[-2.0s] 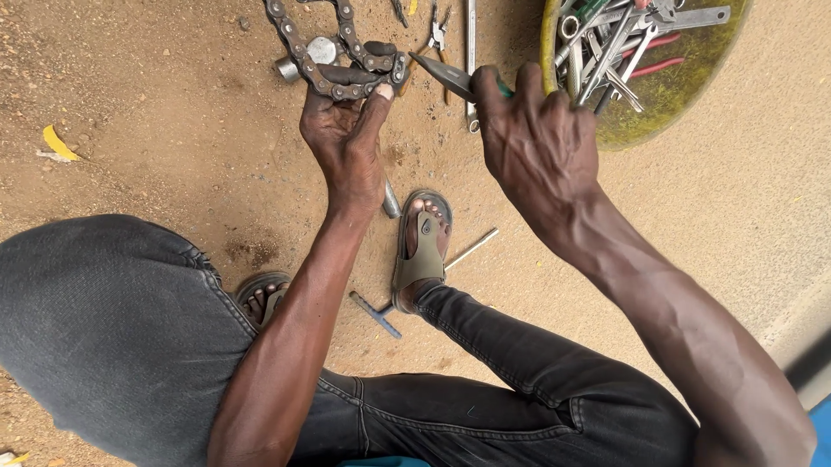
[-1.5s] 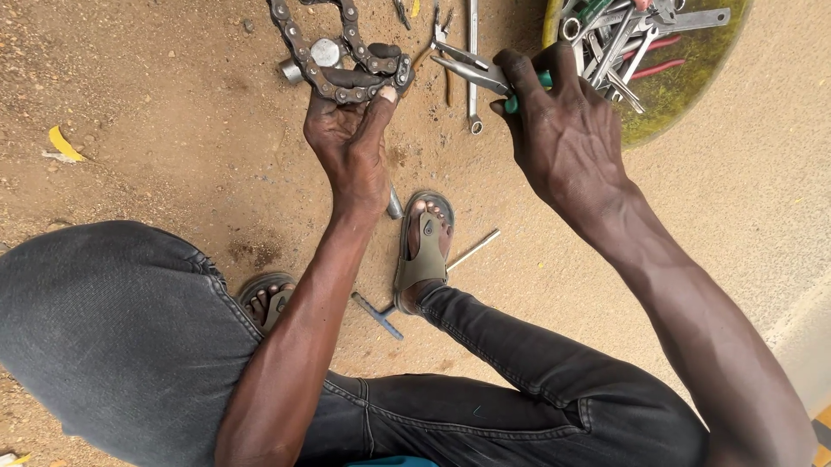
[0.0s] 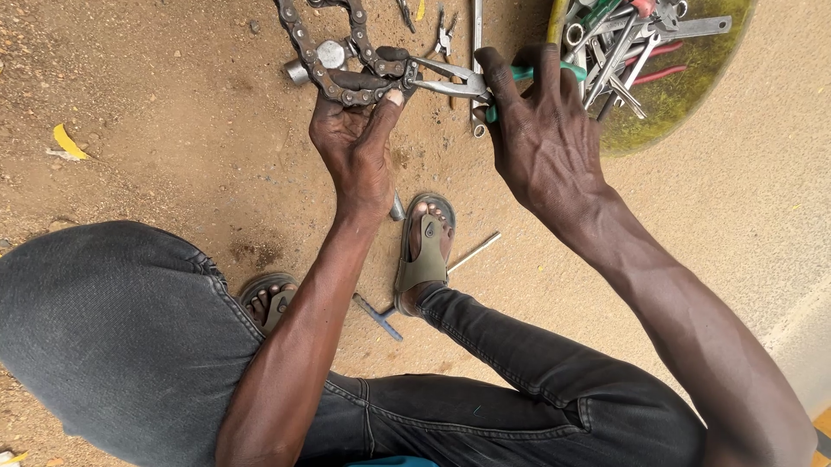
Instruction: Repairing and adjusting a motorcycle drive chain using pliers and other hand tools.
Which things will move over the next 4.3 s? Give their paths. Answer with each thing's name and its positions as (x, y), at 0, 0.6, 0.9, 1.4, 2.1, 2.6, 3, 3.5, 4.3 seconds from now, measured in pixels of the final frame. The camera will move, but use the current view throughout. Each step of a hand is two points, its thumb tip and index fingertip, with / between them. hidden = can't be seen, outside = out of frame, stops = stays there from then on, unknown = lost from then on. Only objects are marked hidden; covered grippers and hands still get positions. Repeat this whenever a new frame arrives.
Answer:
motorcycle drive chain: (318, 71) (314, 72) (314, 75) (317, 62) (309, 51) (308, 46) (308, 44) (309, 40) (303, 37)
green-handled needle-nose pliers: (486, 87) (480, 87) (481, 94) (479, 99) (476, 101) (476, 102) (474, 110) (471, 114) (476, 98)
right hand: (497, 114)/(484, 57) (494, 100)/(488, 56) (515, 105)/(490, 56) (496, 120)/(487, 61) (514, 119)/(466, 74) (526, 113)/(461, 75) (512, 132)/(454, 87) (513, 134)/(458, 92) (507, 118)/(459, 70)

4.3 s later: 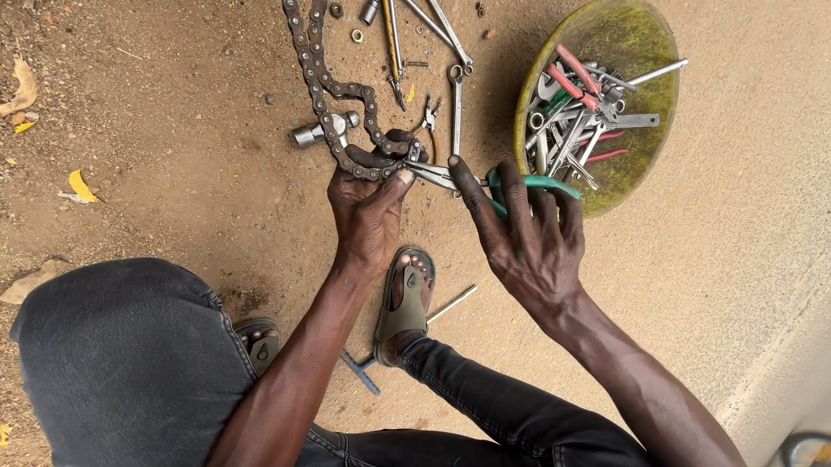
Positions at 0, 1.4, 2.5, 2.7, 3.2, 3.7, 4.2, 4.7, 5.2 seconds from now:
motorcycle drive chain: (326, 123) (328, 127) (331, 127) (328, 126) (330, 126) (327, 123) (331, 122) (321, 110) (313, 93)
right hand: (498, 199)/(460, 162) (500, 206)/(460, 163) (506, 205)/(458, 170) (505, 202)/(455, 169) (504, 203)/(460, 174) (499, 203)/(458, 168) (503, 200)/(460, 163) (510, 220)/(465, 168) (503, 219)/(468, 175)

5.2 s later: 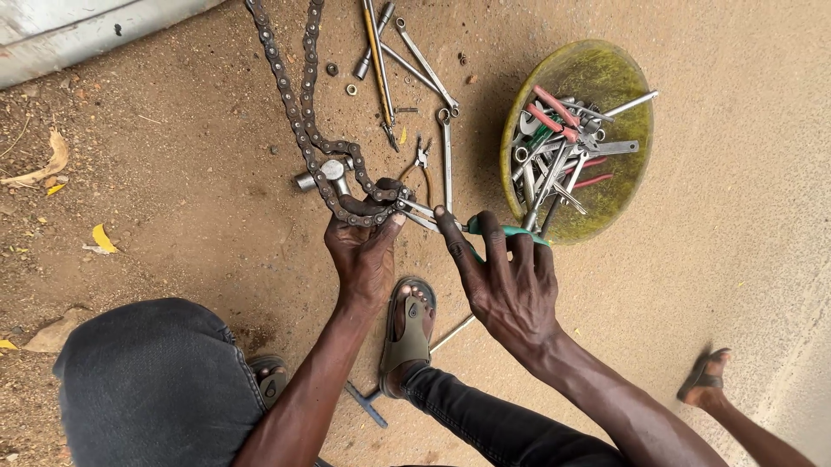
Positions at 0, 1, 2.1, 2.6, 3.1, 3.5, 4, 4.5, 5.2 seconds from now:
motorcycle drive chain: (305, 145) (312, 145) (314, 149) (312, 153) (311, 151) (315, 152) (315, 149) (311, 151) (292, 81)
green-handled needle-nose pliers: (457, 226) (459, 223) (452, 222) (453, 221) (448, 217) (446, 224) (445, 223) (436, 218) (431, 219)
left hand: (397, 222)/(380, 206) (397, 220)/(386, 203) (397, 216)/(385, 194) (397, 215)/(383, 189) (394, 209)/(377, 189) (395, 208)/(378, 182) (396, 207)/(377, 179) (396, 208)/(374, 184) (407, 187)/(388, 174)
right hand: (484, 249)/(447, 212) (479, 248)/(448, 212) (476, 244)/(442, 211) (477, 244)/(437, 209) (477, 234)/(442, 200) (448, 246)/(429, 205) (450, 230)/(449, 214) (448, 242)/(444, 210) (420, 223)/(398, 212)

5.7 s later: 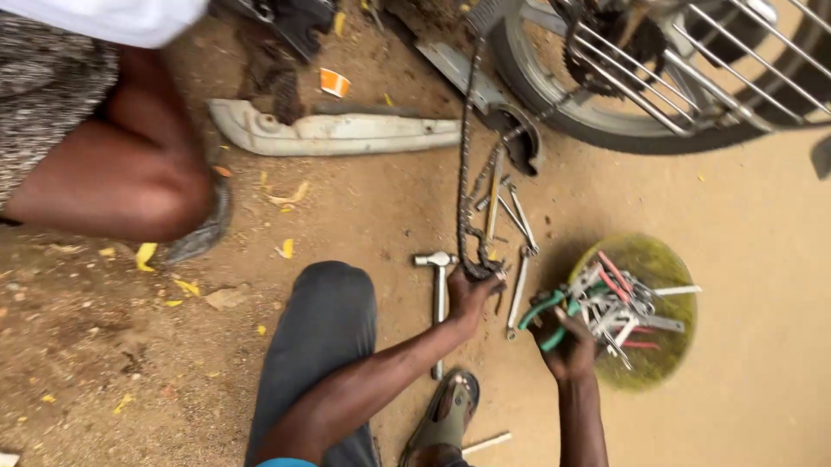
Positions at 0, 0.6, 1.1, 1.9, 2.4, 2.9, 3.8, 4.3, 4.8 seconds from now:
motorcycle drive chain: (464, 188) (494, 197) (491, 195) (496, 196) (494, 197) (496, 209) (506, 240) (520, 238) (535, 240)
green-handled needle-nose pliers: (561, 302) (606, 310) (560, 290) (563, 283) (562, 282) (561, 280) (557, 275) (566, 293) (573, 297)
left hand: (498, 277)/(490, 263) (522, 279)/(519, 272) (521, 260)/(514, 246) (525, 262)/(521, 250) (525, 262)/(518, 247) (528, 263)/(521, 249) (528, 257)/(506, 231) (536, 253)/(532, 245) (550, 255)/(550, 246)
right hand: (562, 314)/(556, 294) (577, 311)/(598, 274) (579, 323)/(571, 278) (565, 300)/(571, 272) (569, 303)/(573, 274) (563, 291)/(574, 277) (567, 291)/(570, 276) (575, 319)/(575, 297) (580, 323)/(585, 298)

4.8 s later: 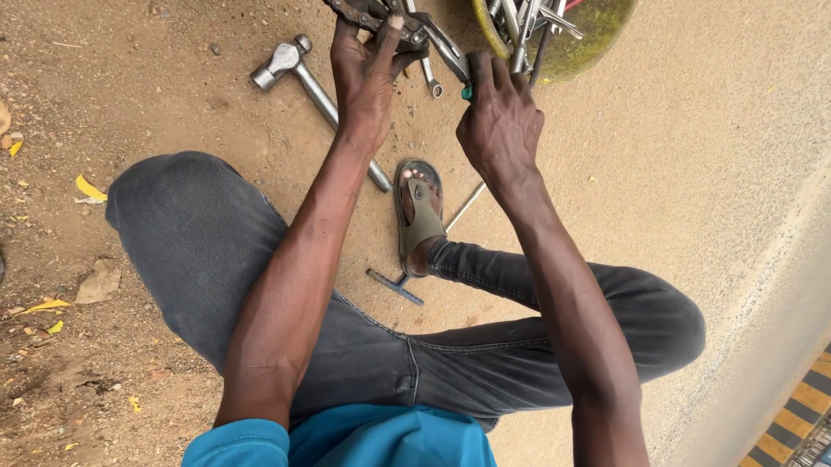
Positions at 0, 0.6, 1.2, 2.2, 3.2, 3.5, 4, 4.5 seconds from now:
motorcycle drive chain: (364, 17) (356, 19) (346, 15) (333, 10) (322, 8) (320, 9) (314, 25) (320, 23)
green-handled needle-nose pliers: (461, 69) (470, 70) (481, 53) (457, 40) (442, 3) (481, 31) (459, 28) (461, 35)
left hand: (398, 29)/(390, 10) (407, 48)/(399, 21) (412, 56)/(402, 24) (395, 63)/(381, 29) (390, 50)/(362, 11) (387, 47)/(361, 20) (380, 53)/(355, 25) (393, 56)/(363, 28)
right hand: (485, 99)/(477, 61) (495, 103)/(479, 63) (433, 80)/(449, 52) (410, 50)/(424, 28) (404, 42)/(417, 18) (483, 59)/(475, 33) (475, 32)/(446, 2) (475, 38)/(452, 10)

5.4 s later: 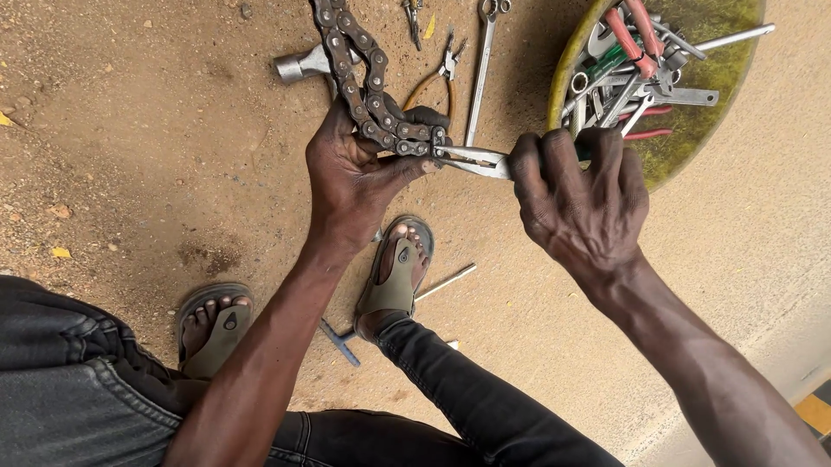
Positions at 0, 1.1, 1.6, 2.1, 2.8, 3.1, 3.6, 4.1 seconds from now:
motorcycle drive chain: (353, 96) (358, 97) (359, 98) (361, 98) (359, 99) (358, 101) (348, 129) (383, 289)
green-handled needle-nose pliers: (512, 166) (514, 140) (522, 148) (516, 146) (512, 150) (513, 150) (481, 203) (483, 380)
left hand: (431, 162)/(401, 110) (418, 129)/(390, 83) (426, 138)/(395, 84) (429, 137)/(400, 86) (427, 140)/(396, 87) (426, 143)/(396, 89) (415, 205)/(396, 179) (119, 253)/(154, 259)
right hand: (525, 154)/(534, 141) (515, 147)/(521, 128) (523, 153)/(526, 125) (519, 150)/(520, 125) (525, 161)/(532, 129) (526, 166)/(529, 131) (502, 220)/(495, 198) (484, 391)/(482, 368)

